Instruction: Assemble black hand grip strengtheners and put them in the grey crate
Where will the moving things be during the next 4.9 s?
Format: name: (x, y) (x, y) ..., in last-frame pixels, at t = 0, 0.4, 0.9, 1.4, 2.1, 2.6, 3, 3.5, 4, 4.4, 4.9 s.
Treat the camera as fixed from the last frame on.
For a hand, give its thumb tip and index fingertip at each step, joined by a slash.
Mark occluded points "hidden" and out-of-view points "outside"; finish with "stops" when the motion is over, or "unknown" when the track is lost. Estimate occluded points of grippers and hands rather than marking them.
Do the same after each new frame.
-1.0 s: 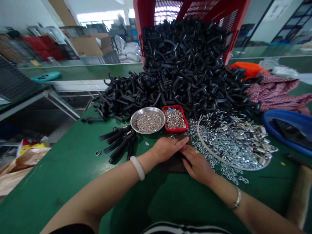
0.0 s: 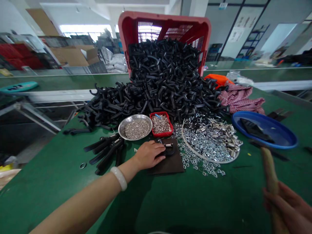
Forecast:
wooden-handled hammer: (215, 161) (194, 158) (199, 148) (202, 138) (186, 146) hidden hidden hidden hidden hidden hidden
black hand grip strengthener: (167, 150) (167, 150) (166, 150) (162, 151) (161, 151) (160, 150) (160, 150) (160, 148) (158, 149) (118, 156) hidden
bunch of black hand grip strengtheners: (107, 151) (107, 151) (107, 151) (107, 151) (107, 151) (109, 153) (109, 153) (106, 153) (111, 153) (100, 162) (104, 161)
left hand: (165, 158)/(166, 150) (161, 162)/(166, 149) (159, 161)/(165, 149) (158, 161)/(159, 143) (157, 160)/(157, 143) (113, 137)/(107, 134) (111, 147)/(104, 135) (114, 159)/(104, 141) (113, 157)/(107, 142) (91, 153)/(97, 150) (111, 142)/(109, 134)

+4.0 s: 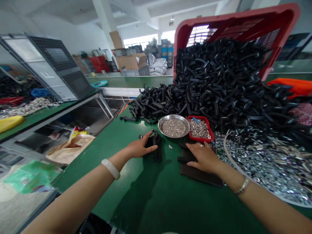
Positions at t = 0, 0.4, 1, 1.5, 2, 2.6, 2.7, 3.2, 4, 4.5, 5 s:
black hand grip strengthener: (191, 153) (156, 147) hidden hidden hidden hidden hidden hidden hidden hidden hidden
bunch of black hand grip strengtheners: (153, 143) (145, 147) (149, 147) (150, 144) stops
black plastic grip handle: hidden hidden hidden hidden (220, 118) (235, 151) (237, 151) (229, 143) (236, 166) (214, 164) (216, 164)
metal spring: hidden hidden hidden hidden hidden (311, 171) outside outside (241, 193) (235, 203) (240, 162)
left hand: (156, 147)/(150, 132) (141, 138)/(142, 137) (156, 133)/(154, 127) (220, 127)/(218, 125) (230, 123)/(223, 119) (237, 157)/(233, 156) (238, 153)/(234, 152) (233, 150)/(230, 148) (245, 159)/(243, 159) (224, 160)/(221, 159) (229, 160)/(222, 158)
right hand: (190, 163)/(186, 145) (158, 145)/(144, 138) (197, 153)/(182, 144) outside/(291, 177) (298, 158)/(289, 155) outside/(307, 167) outside/(309, 173) outside/(311, 184) (251, 164)/(244, 155) (240, 210)/(236, 206) (239, 165)/(236, 162)

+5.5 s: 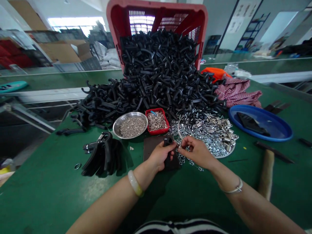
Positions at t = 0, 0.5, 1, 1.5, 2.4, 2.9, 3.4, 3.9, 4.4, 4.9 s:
black plastic grip handle: (168, 149) (168, 150) (169, 150) (170, 154) (169, 156) (169, 157) (158, 154) (151, 161) (150, 153) (160, 149)
metal spring: (179, 148) (181, 139) (179, 141) (174, 137) (171, 136) (171, 137) hidden hidden hidden hidden
small metal rivet: hidden hidden hidden hidden hidden hidden hidden hidden (151, 132) (162, 135)
left hand: (176, 143)/(173, 142) (175, 143)/(173, 143) (175, 142)/(173, 143) (176, 143)/(173, 144) (176, 148)/(173, 148) (179, 151)/(175, 150) (162, 142)/(162, 146) (155, 150)/(154, 154) (152, 143)/(154, 145) (161, 135)/(165, 141)
right hand: (180, 149)/(182, 145) (184, 138)/(185, 138) (182, 137)/(183, 139) (175, 136)/(177, 133) (170, 138)/(172, 136) (169, 138)/(171, 136) (164, 132)/(161, 133) (145, 133)/(146, 135) (153, 134)/(151, 136) (165, 139)/(162, 135)

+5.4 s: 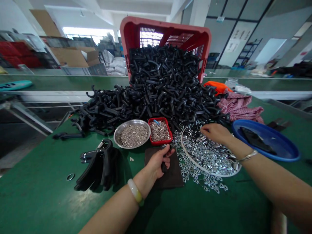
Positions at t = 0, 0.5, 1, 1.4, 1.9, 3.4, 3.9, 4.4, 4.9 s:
black plastic grip handle: (166, 160) (163, 162) (162, 163) (159, 157) (159, 162) (159, 154) (159, 158) (163, 157) (166, 157)
metal spring: hidden hidden (171, 148) (164, 143) (162, 147) (156, 144) (159, 145) (162, 147) (173, 159)
left hand: (169, 145)/(169, 150) (167, 147)/(168, 152) (165, 146)/(169, 151) (159, 158)/(164, 157) (157, 168)/(162, 163) (167, 150)/(163, 152) (168, 152)/(164, 154) (173, 162)/(166, 157) (167, 158)/(164, 153)
right hand: (201, 131)/(200, 131) (195, 133)/(197, 130) (180, 145)/(176, 142) (171, 174)/(161, 164) (169, 184)/(161, 174) (169, 149)/(172, 157) (170, 151)/(171, 158) (171, 153)/(172, 171) (171, 159)/(171, 159)

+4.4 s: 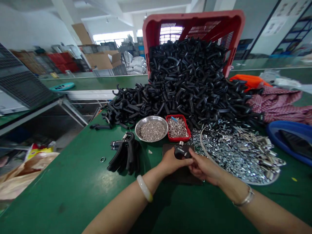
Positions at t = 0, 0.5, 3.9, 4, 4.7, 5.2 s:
black plastic grip handle: (181, 153) (184, 154) (179, 158) (178, 158) (181, 156) (197, 149)
metal spring: (181, 144) (191, 157) (190, 155) (190, 156) (192, 152) (201, 150)
left hand: (193, 159)/(185, 154) (186, 155)/(182, 150) (186, 169)/(178, 152) (186, 169)/(178, 152) (190, 169)/(180, 149) (202, 157)/(192, 142)
right hand: (190, 150)/(191, 169) (189, 157)/(189, 156) unknown

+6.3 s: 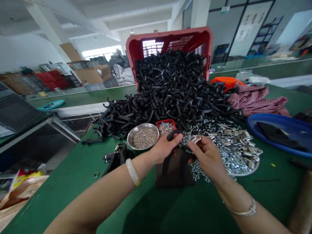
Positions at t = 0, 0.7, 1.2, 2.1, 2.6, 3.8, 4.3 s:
black plastic grip handle: (185, 159) (184, 163) (186, 170) (184, 174) (181, 178) (172, 164) (167, 164)
metal spring: (196, 139) (195, 150) (195, 153) (189, 161) (185, 160) (180, 160) (181, 159)
black plastic grip handle: (171, 140) (174, 154) (177, 161) (178, 165) (173, 171) (175, 156) (169, 153)
left hand: (180, 131)/(177, 136) (173, 137)/(178, 148) (173, 143)/(177, 154) (179, 149)/(180, 163) (184, 150)/(182, 160) (179, 176)/(178, 148) (169, 133)/(169, 132)
right hand: (190, 143)/(191, 144) (188, 153)/(192, 155) (187, 155)/(190, 157) (184, 161)/(184, 166) (179, 160)/(178, 161) (169, 133)/(169, 134) (168, 130)/(170, 132)

